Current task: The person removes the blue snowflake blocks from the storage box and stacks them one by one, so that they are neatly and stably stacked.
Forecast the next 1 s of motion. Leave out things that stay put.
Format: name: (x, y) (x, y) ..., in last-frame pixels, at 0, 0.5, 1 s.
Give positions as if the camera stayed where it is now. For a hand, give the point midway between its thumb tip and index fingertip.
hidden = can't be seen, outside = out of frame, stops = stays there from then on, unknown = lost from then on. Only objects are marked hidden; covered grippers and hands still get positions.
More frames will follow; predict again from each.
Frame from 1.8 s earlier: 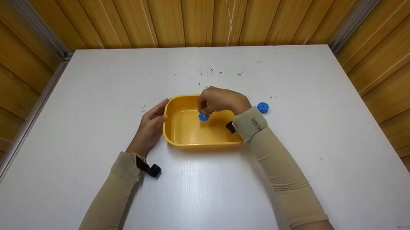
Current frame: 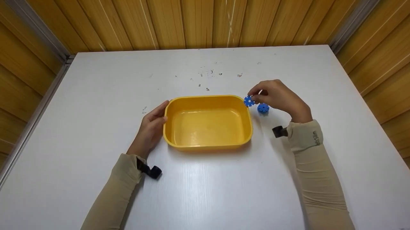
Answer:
blue snowflake block: (249, 101) (260, 103) (264, 106)
right hand: (254, 100) (266, 103) (270, 105)

